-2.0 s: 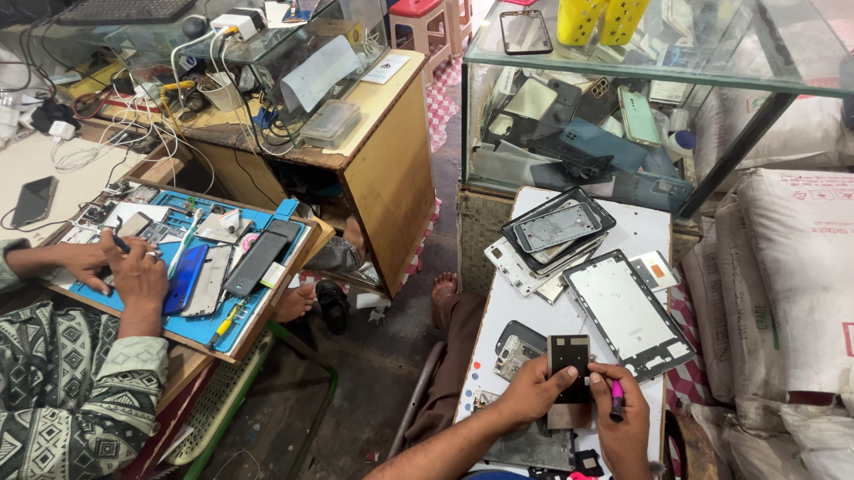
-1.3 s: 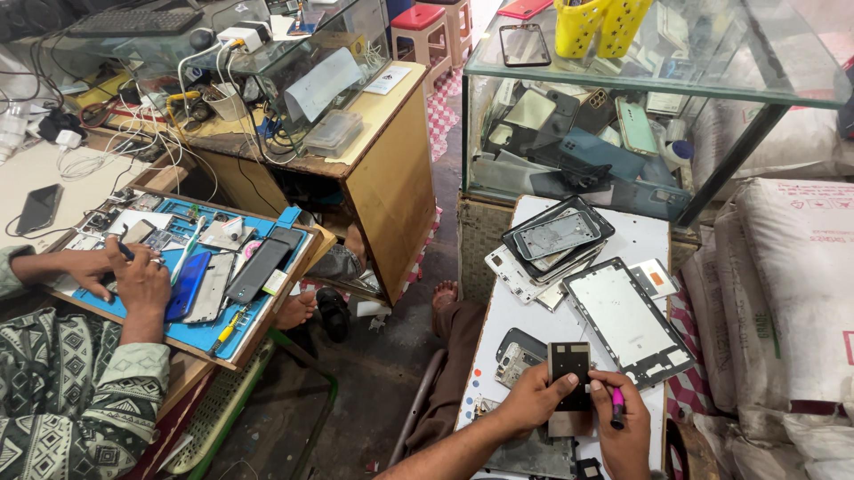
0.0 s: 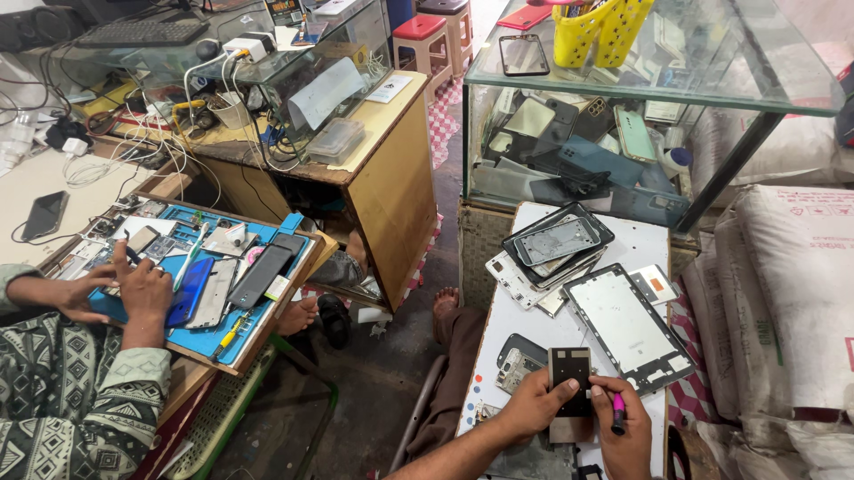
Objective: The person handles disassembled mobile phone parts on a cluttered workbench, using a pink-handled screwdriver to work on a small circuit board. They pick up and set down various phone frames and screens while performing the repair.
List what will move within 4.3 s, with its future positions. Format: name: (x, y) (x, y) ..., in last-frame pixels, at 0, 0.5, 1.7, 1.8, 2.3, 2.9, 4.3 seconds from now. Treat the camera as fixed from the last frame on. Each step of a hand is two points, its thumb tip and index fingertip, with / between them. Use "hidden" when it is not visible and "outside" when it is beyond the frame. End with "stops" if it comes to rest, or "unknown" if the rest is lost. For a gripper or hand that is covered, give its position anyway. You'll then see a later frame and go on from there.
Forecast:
pink-handled screwdriver: (618, 404) (617, 404) (614, 408) (614, 407) (616, 406) (615, 406) (603, 414)
right hand: (595, 389)/(591, 381) (593, 389)/(590, 381) (592, 391)/(587, 384) (592, 391)/(587, 383) (592, 390)/(588, 381) (591, 392)/(588, 382) (573, 404)/(580, 387)

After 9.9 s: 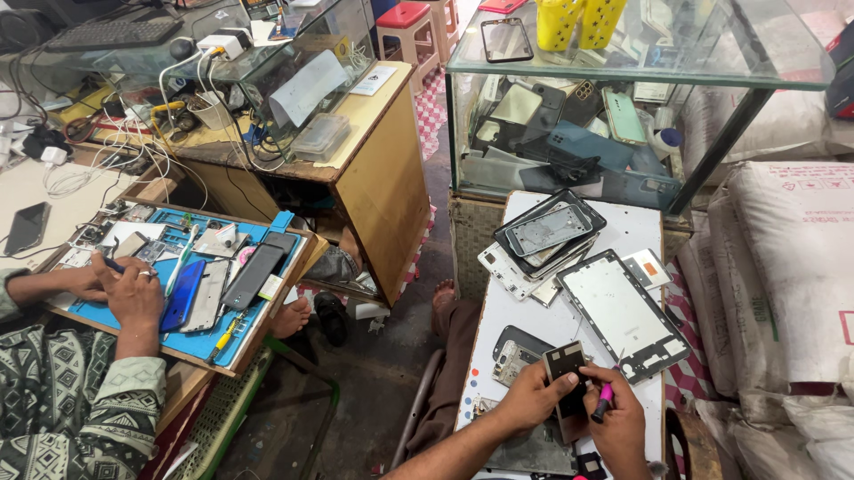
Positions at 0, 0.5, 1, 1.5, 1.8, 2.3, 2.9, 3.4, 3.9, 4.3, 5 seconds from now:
black and silver phone board: (571, 379) (571, 380) (572, 380) (577, 370) (560, 351) (557, 351) (563, 358) (570, 361) stops
pink-handled screwdriver: (606, 392) (606, 395) (610, 398) (625, 404) (629, 402) (608, 417) (617, 420) (615, 426) (608, 419) (613, 419) (604, 421)
left hand: (573, 376)/(578, 376) (573, 377)/(580, 375) (578, 384)/(580, 377) (580, 387)/(584, 381) (560, 364)/(581, 360) (549, 351)/(574, 362) (550, 354)/(572, 368) (553, 355)/(575, 365) (552, 356)/(578, 362) (559, 359)/(577, 367) (560, 362)/(578, 374)
right hand: (586, 388)/(583, 371) (586, 388)/(583, 374) (588, 388)/(586, 376) (598, 385)/(601, 377) (613, 381)/(603, 368) (622, 408)/(582, 391) (608, 393)/(585, 389) (608, 394)/(587, 398) (592, 392)/(575, 397) (599, 391)/(583, 391) (591, 392)/(577, 392)

